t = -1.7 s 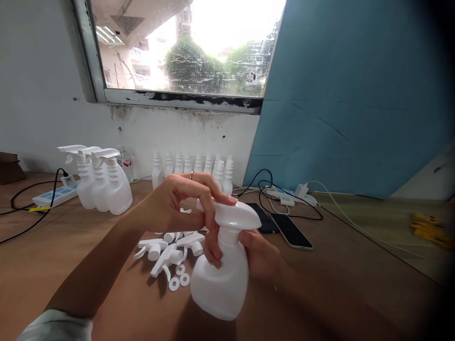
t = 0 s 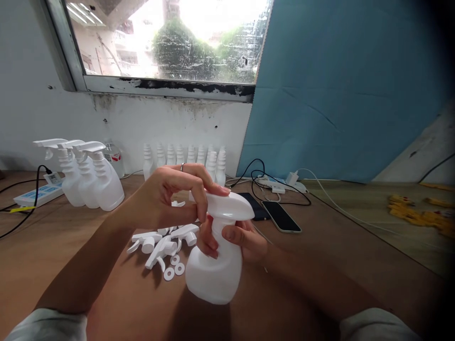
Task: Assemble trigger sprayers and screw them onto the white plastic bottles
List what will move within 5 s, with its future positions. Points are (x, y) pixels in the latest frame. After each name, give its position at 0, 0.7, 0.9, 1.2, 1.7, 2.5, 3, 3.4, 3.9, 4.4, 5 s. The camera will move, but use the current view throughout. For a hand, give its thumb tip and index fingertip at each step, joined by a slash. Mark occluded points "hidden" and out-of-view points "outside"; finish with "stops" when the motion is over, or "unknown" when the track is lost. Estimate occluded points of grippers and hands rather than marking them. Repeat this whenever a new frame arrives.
white spray bottle with trigger head: (216, 256) (160, 201) (135, 179) (119, 182) (116, 184) (114, 182) (112, 182) stops
left hand: (204, 212)/(201, 222) (132, 137)/(126, 123) (116, 140)/(107, 127) (113, 147)/(105, 144) (109, 150)/(102, 148) (104, 147)/(95, 142) (103, 146)/(91, 140) (102, 148)/(89, 142) (102, 152)/(90, 143) (104, 153)/(92, 145) (123, 139)/(117, 134)
right hand: (223, 231)/(213, 239) (255, 174)/(237, 160) (277, 165)/(260, 158) (298, 167)/(281, 164) (284, 176)/(273, 174) (280, 182)/(269, 179) (280, 183)/(267, 180) (275, 185)/(263, 181) (273, 186)/(262, 181) (269, 194)/(261, 197) (247, 213)/(245, 218)

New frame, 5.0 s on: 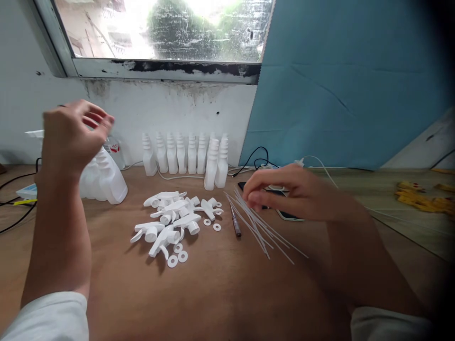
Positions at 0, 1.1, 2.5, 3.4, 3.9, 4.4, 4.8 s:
white trigger sprayer head: (187, 221) (206, 231) (216, 281) (215, 282) (213, 283) (217, 284) (211, 277)
small white ring washer: (218, 227) (225, 215) (218, 257) hidden hidden (218, 255) (217, 260)
left hand: (116, 125)/(110, 121) (209, 237)/(218, 227) (220, 270)/(211, 272) (219, 269)/(212, 271) (219, 270)/(215, 270) (221, 269)/(218, 269) (221, 274)/(214, 272)
right hand: (253, 201)/(250, 207) (230, 212)/(231, 221) (225, 264)/(220, 265) (227, 263)/(221, 266) (227, 260)/(218, 265) (228, 261)/(218, 262) (233, 241)/(223, 241)

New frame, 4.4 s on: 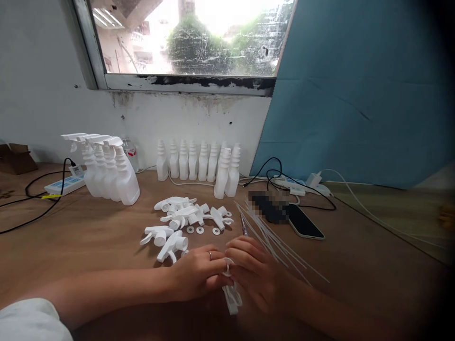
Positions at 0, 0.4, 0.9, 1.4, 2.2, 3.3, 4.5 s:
thin translucent dip tube: hidden hidden hidden (271, 229) (266, 216) (269, 220) (251, 215)
left hand: (231, 281)/(227, 280) (231, 286)/(223, 282) (229, 286)/(230, 271) (228, 287)/(229, 267) (231, 289)/(235, 272) (232, 292)/(237, 272) (232, 294)/(235, 275)
right hand: (239, 272)/(228, 272) (244, 251)/(234, 250) (257, 239)/(260, 239) (264, 227)/(267, 229) (249, 243)/(246, 245) (250, 242)/(244, 243) (230, 261)/(237, 272)

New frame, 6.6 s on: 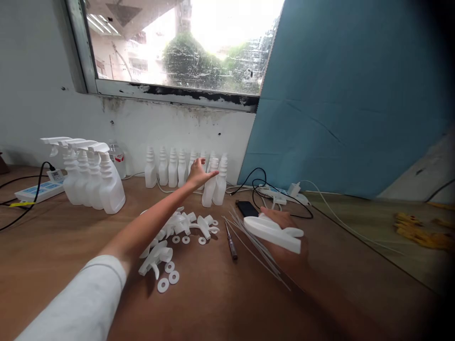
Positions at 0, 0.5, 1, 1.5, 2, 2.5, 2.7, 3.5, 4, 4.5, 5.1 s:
white trigger sprayer head: (272, 233) (312, 207) (423, 135) (248, 160) (216, 183) (216, 189) (215, 187) (214, 190) (215, 194) (217, 198) (125, 138)
white plastic bottle: (210, 184) (199, 178) (199, 177) (211, 232) (206, 241) (206, 242) (207, 242) (206, 244) (205, 246) (207, 248) (138, 190)
left hand: (217, 172)/(206, 161) (202, 173)/(204, 158) (200, 182)/(206, 163) (216, 215)/(225, 210) (195, 179)/(208, 171) (208, 184)/(216, 180) (211, 186)/(210, 182) (210, 191)/(207, 186) (209, 192)/(207, 189) (212, 199)/(211, 193) (124, 135)/(117, 124)

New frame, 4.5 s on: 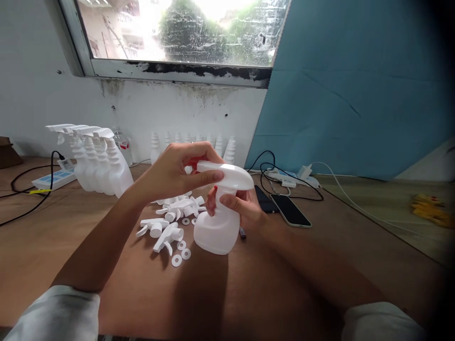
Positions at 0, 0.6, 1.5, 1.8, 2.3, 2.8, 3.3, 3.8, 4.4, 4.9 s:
white trigger sprayer head: (229, 177) (130, 116) (121, 135) stops
white plastic bottle: (218, 226) (148, 170) (133, 174) stops
white trigger sprayer head: (213, 207) (213, 207) (213, 207) (213, 207) (213, 207) (213, 207) (213, 207) (213, 207) (213, 207) (217, 239)
left hand: (225, 177)/(223, 172) (128, 114)/(120, 102) (129, 136)/(120, 138) (130, 137)/(120, 136) (127, 137)/(118, 132) (124, 137)/(115, 132) (128, 137)/(115, 130) (117, 119)/(108, 120) (212, 189)/(213, 179) (219, 253)/(218, 231)
right hand: (221, 197)/(215, 197) (278, 143)/(270, 133) (305, 134)/(304, 126) (306, 132)/(307, 127) (300, 133)/(301, 128) (300, 133)/(301, 128) (296, 134)/(296, 131) (227, 209)/(230, 205) (227, 197)/(227, 200) (218, 219)/(211, 209)

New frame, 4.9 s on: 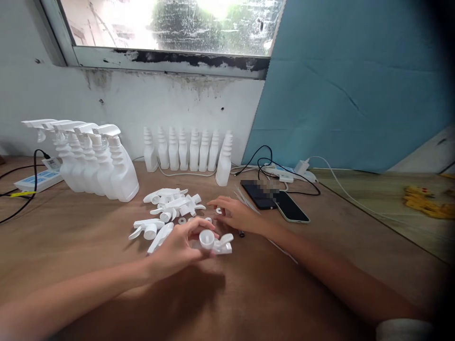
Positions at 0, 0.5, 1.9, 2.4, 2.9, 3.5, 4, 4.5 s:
white trigger sprayer head: (214, 242) (215, 253) (212, 254) (213, 255) (215, 253) (217, 255) stops
small white ring washer: (208, 220) (213, 225) (211, 248) (210, 247) hidden hidden (212, 254) (213, 254)
thin translucent dip tube: hidden hidden hidden hidden hidden (247, 204) (244, 198) (236, 194)
left hand: (217, 256)/(215, 232) (216, 266)/(211, 239) (210, 260)/(210, 259) (210, 259)/(211, 259) (206, 258)/(209, 245) (207, 260)/(212, 245) (213, 264)/(220, 247) (211, 264)/(219, 250)
right hand: (215, 219)/(208, 208) (216, 225)/(216, 229) (216, 256)/(213, 254) (217, 254)/(215, 259) (240, 216)/(248, 222) (247, 215)/(246, 214) (233, 221)/(234, 222) (220, 238)/(220, 241)

